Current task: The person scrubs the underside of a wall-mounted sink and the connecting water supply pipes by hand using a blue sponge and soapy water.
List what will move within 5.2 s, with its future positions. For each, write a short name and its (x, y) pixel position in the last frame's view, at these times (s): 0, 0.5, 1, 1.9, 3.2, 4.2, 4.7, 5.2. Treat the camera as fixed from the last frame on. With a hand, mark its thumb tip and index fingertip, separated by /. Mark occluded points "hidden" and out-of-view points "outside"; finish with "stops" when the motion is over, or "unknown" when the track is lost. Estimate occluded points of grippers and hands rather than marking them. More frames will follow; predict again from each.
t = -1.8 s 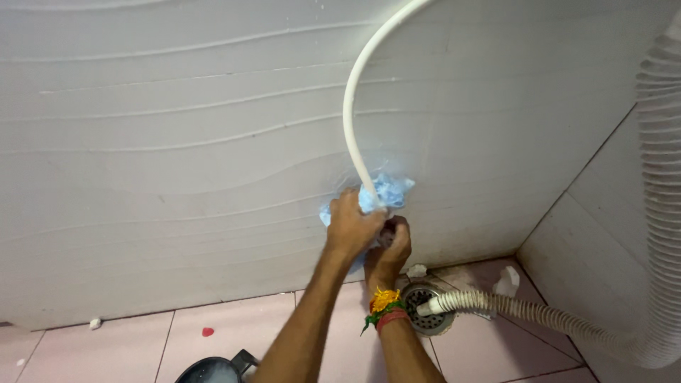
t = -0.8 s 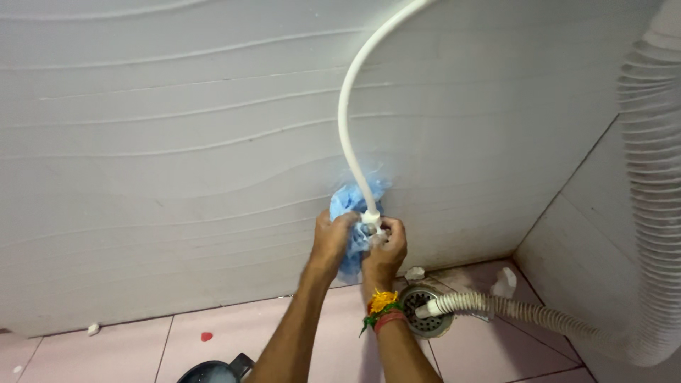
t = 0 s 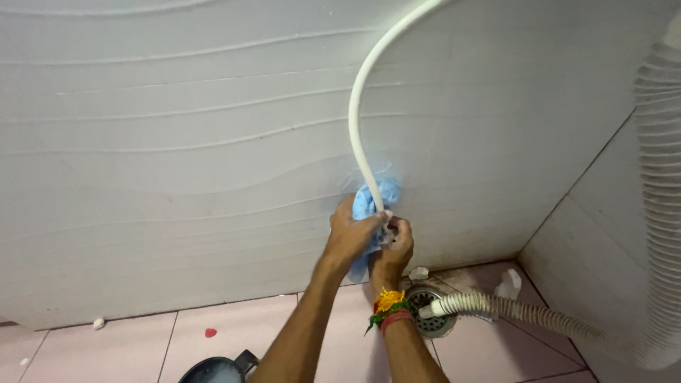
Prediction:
blue mesh bath sponge: (368, 213) (367, 217) (365, 210) (370, 222) (362, 226) (360, 221) (364, 244) (364, 283)
left hand: (383, 216)/(382, 207) (376, 221)/(374, 214) (370, 200)/(375, 190) (382, 226)/(375, 216) (382, 225)/(376, 215) (362, 215)/(366, 204) (354, 238)/(355, 225) (359, 245)/(343, 235)
right hand: (385, 224)/(384, 219) (388, 230)/(388, 218) (384, 226)/(385, 215) (383, 223)/(384, 221) (388, 232)/(385, 221) (384, 234)/(383, 219) (391, 237)/(382, 236) (376, 256)/(366, 258)

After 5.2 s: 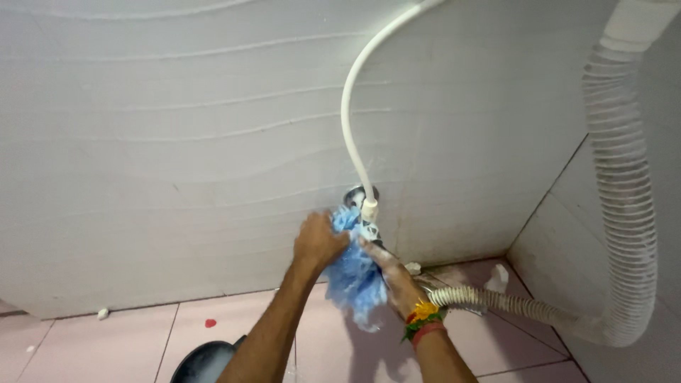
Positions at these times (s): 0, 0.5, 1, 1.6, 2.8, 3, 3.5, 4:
blue mesh bath sponge: (352, 266) (362, 263) (403, 221) (387, 206) (398, 212) (400, 214) (415, 194) (401, 204)
left hand: (348, 231)/(334, 223) (363, 131)/(368, 157) (362, 138)/(363, 166) (360, 144)/(365, 170) (376, 182)/(377, 202) (380, 192)/(378, 196) (365, 158)/(370, 177) (368, 185)/(361, 196)
right hand: (364, 241)/(355, 244) (356, 257)/(357, 241) (405, 221)/(403, 213) (388, 210)/(401, 185) (397, 222)/(401, 208) (393, 222)/(400, 211) (416, 199)/(413, 195) (399, 208)/(403, 204)

